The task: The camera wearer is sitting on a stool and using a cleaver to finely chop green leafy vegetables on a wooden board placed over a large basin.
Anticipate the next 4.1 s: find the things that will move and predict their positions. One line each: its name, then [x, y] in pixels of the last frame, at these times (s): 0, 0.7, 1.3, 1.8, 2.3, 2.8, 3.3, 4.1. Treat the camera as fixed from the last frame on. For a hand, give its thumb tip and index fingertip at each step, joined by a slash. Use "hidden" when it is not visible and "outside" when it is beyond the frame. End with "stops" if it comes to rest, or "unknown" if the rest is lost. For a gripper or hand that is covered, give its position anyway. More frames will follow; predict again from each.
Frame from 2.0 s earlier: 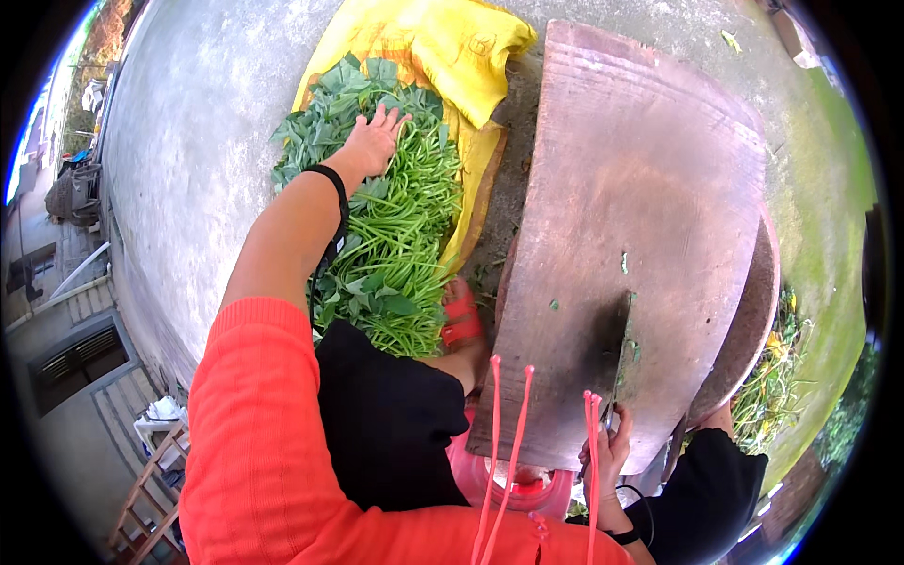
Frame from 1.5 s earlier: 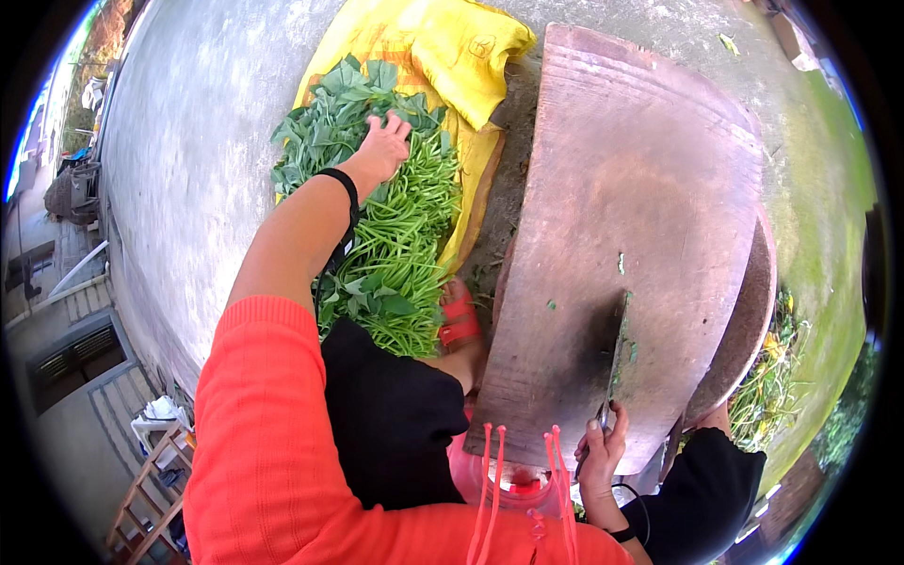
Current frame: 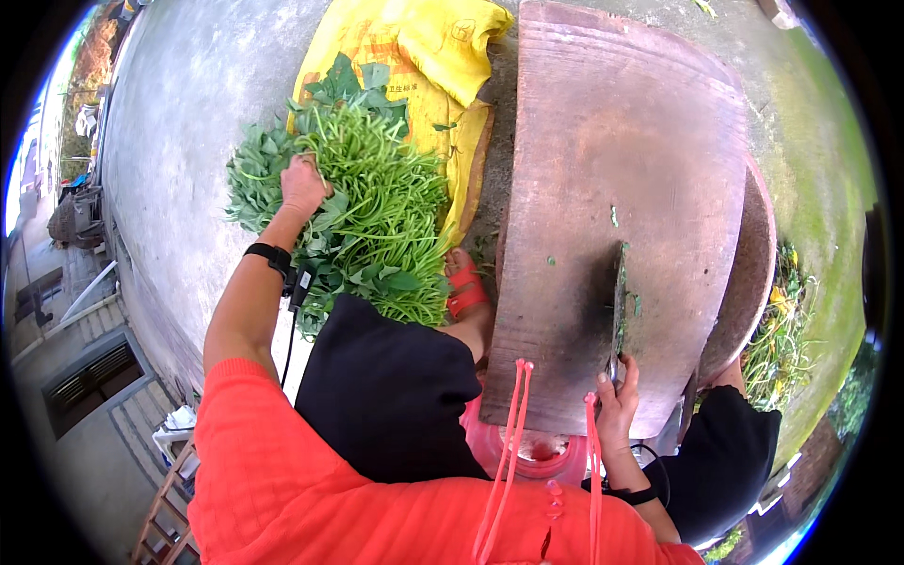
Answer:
cleaver with wooden handle: [619, 314] [615, 309] [621, 299] [621, 304] [626, 354] [637, 386] [667, 395] [618, 438]
bunch of leafy green vegetables: [314, 169] [335, 171] [295, 187] [214, 200] [169, 196] [559, 269] [560, 304] [566, 325]
left hand: [326, 186]/[314, 166] [353, 186]/[344, 171] [302, 193]/[267, 178] [185, 197]/[173, 189] [100, 183]/[100, 165] [587, 205]/[575, 198] [591, 306]/[563, 276] [613, 309]/[552, 212]
right hand: [600, 375]/[618, 355] [597, 372]/[620, 351] [608, 359]/[622, 340] [613, 367]/[627, 341] [620, 392]/[617, 380] [632, 402]/[623, 407] [657, 411]/[644, 411] [599, 448]/[596, 453]

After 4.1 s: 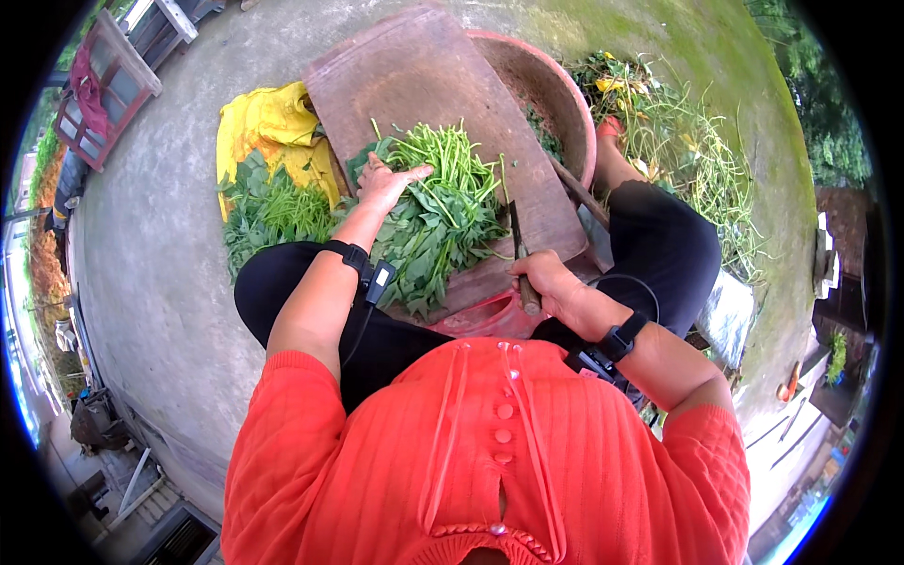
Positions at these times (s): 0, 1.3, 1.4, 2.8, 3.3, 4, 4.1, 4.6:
cleaver with wooden handle: [518, 246] [531, 223] [533, 222] [507, 222] [504, 227] [533, 216] [542, 201] [488, 199]
bunch of leafy green vegetables: [428, 209] [408, 184] [406, 183] [414, 179] [422, 181] [412, 180] [407, 180] [400, 190]
left hand: [433, 169]/[369, 153] [487, 210]/[429, 151] [494, 209]/[439, 153] [439, 170]/[414, 153] [462, 175]/[421, 133] [474, 183]/[446, 134] [467, 180]/[447, 137] [462, 217]/[422, 148]
right hand: [510, 265]/[513, 271] [531, 228]/[535, 237] [531, 230]/[537, 238] [498, 243]/[499, 247] [499, 255]/[498, 256] [542, 234]/[544, 242] [548, 221]/[548, 228] [501, 227]/[503, 233]

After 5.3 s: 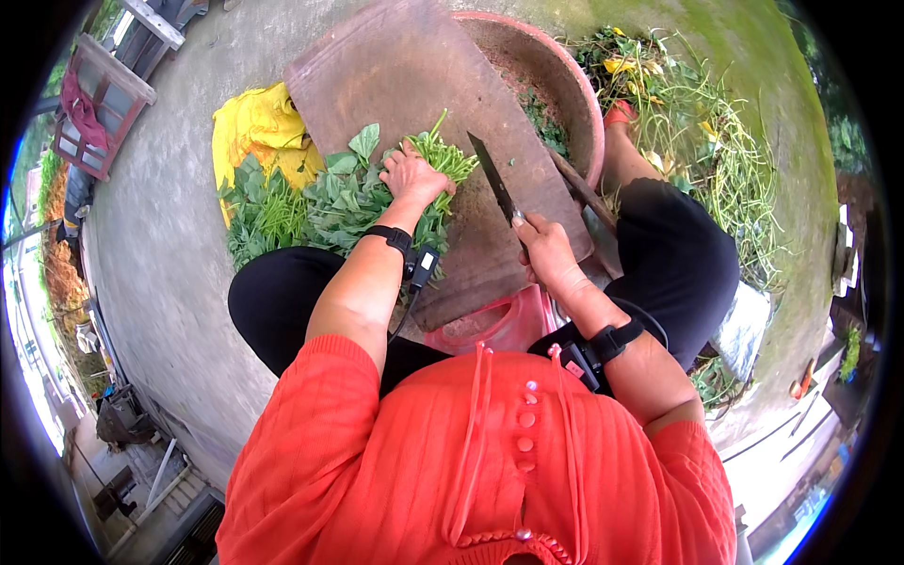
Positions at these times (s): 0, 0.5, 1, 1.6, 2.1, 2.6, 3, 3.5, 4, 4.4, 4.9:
cleaver with wooden handle: [499, 188] [463, 188] [457, 168] [470, 178] [467, 199] [457, 176] [481, 165] [460, 185] [448, 161] [453, 146] [460, 160]
left hand: [451, 188]/[404, 140] [451, 204]/[430, 168] [456, 201]/[434, 172] [449, 200]/[420, 152] [441, 196]/[416, 171] [441, 199]/[414, 157] [434, 191]/[399, 143] [452, 188]/[398, 137] [447, 187]/[421, 160] [451, 187]/[418, 163] [453, 184]/[426, 162]
right hand: [517, 223]/[514, 226] [491, 220]/[502, 218] [482, 195]/[491, 194] [501, 213]/[508, 213] [491, 228]/[501, 229] [482, 199]/[486, 203] [506, 189]/[515, 188] [488, 216]/[501, 217] [493, 184]/[496, 183] [488, 172]/[497, 175] [486, 179]/[496, 179]

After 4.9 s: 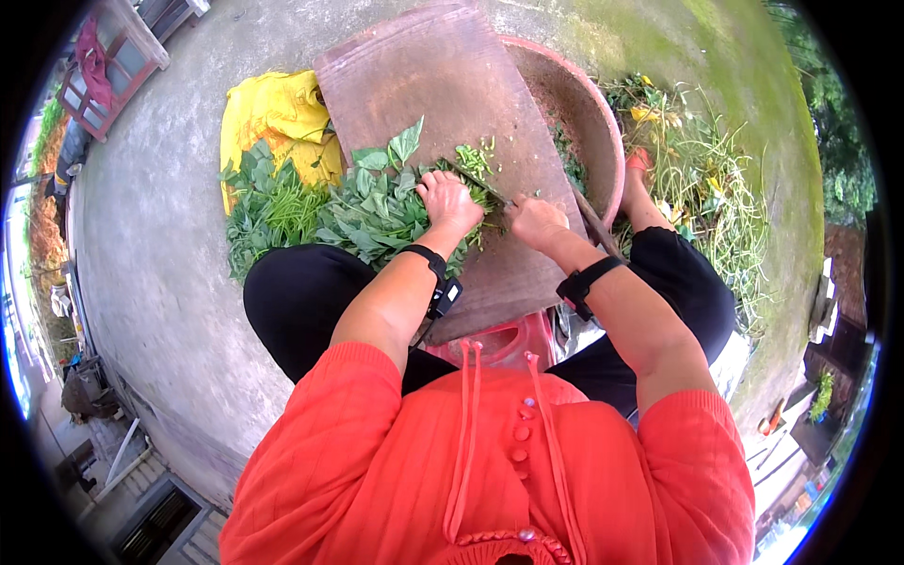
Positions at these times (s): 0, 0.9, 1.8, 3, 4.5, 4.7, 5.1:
cleaver with wooden handle: [484, 186] [479, 206] [469, 195] [475, 212] [466, 212] stops
bunch of leafy green vegetables: [391, 206] [385, 209] [384, 210] [382, 214] [380, 216] [383, 223] [376, 218]
left hand: [470, 207]/[446, 182] [466, 218]/[433, 174] [459, 226]/[436, 196] [455, 216]/[432, 191] [465, 228]/[435, 176] [468, 241]/[422, 176] [442, 240]/[417, 184]
right hand: [508, 209]/[515, 209] [505, 243]/[512, 243] [501, 226]/[510, 222] [500, 251]/[509, 251] [490, 248]/[495, 247] stops

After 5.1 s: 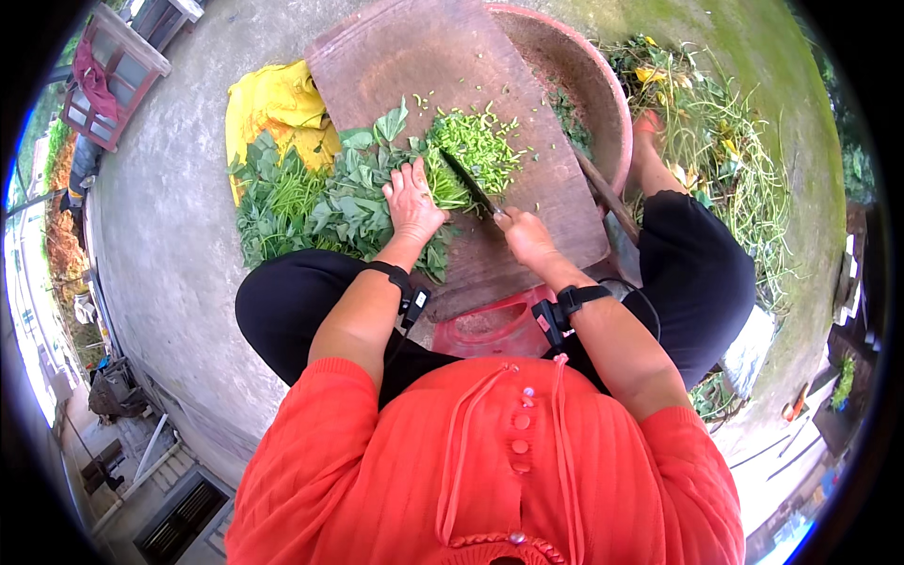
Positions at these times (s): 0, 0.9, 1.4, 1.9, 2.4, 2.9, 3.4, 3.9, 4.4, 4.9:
cleaver with wooden handle: [472, 185] [470, 179] [459, 164] [458, 165] [478, 205] [458, 187] [452, 176] [478, 192] [461, 172] [457, 171]
left hand: [448, 214]/[418, 158] [448, 212]/[416, 165] [449, 196]/[425, 164] [444, 191]/[425, 166] [446, 202]/[417, 176] [440, 200]/[412, 175] [447, 205]/[420, 176] [459, 216]/[426, 171] [453, 207]/[434, 183] [458, 205]/[437, 179]
right hand: [499, 215]/[504, 220] [497, 213]/[506, 213] [491, 180]/[503, 182] [488, 180]/[502, 183] [508, 236]/[517, 233] [484, 217]/[494, 215] [476, 202]/[483, 204] [510, 217]/[519, 216] [487, 188]/[499, 188] [484, 187]/[496, 187]

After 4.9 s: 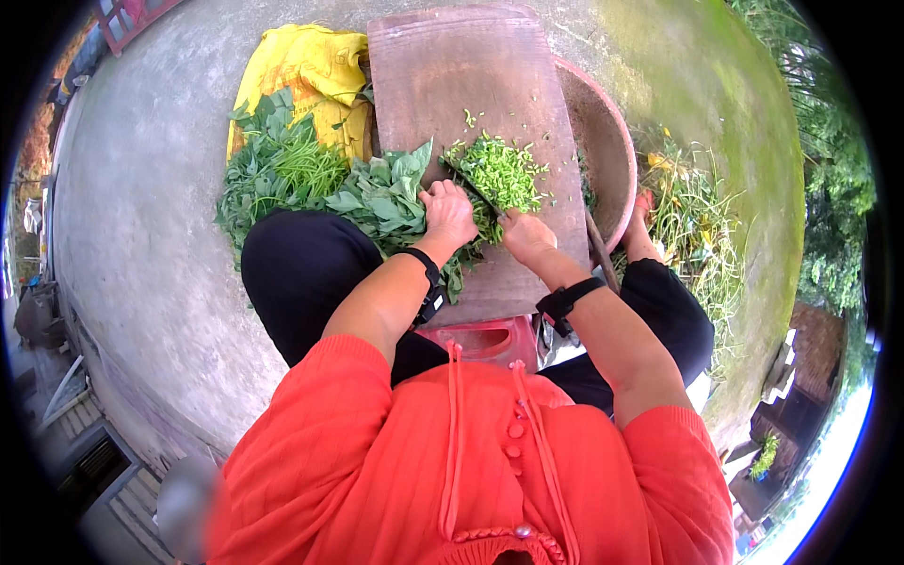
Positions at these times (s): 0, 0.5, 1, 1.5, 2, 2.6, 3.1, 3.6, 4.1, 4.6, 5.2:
cleaver with wooden handle: [479, 194] [482, 211] [492, 240] [483, 229] [472, 200] [472, 210] [479, 215] [477, 208] [513, 205] [494, 212] [501, 223]
left hand: [465, 224]/[452, 195] [465, 220]/[445, 195] [461, 213]/[440, 192] [459, 215]/[439, 193] [460, 219]/[442, 197] [478, 251]/[430, 189] [427, 216]/[420, 178] [435, 217]/[420, 181] [471, 224]/[452, 155] [472, 227]/[460, 203] [474, 215]/[458, 196]
right hand: [501, 215]/[507, 219] [506, 240]/[511, 241] [515, 273]/[522, 274] [508, 266]/[512, 264] [493, 231]/[494, 243] [493, 242]/[489, 246] [501, 247]/[497, 255] [501, 241]/[498, 255] [535, 248]/[536, 240] [529, 244]/[533, 240] [528, 253]/[536, 251]

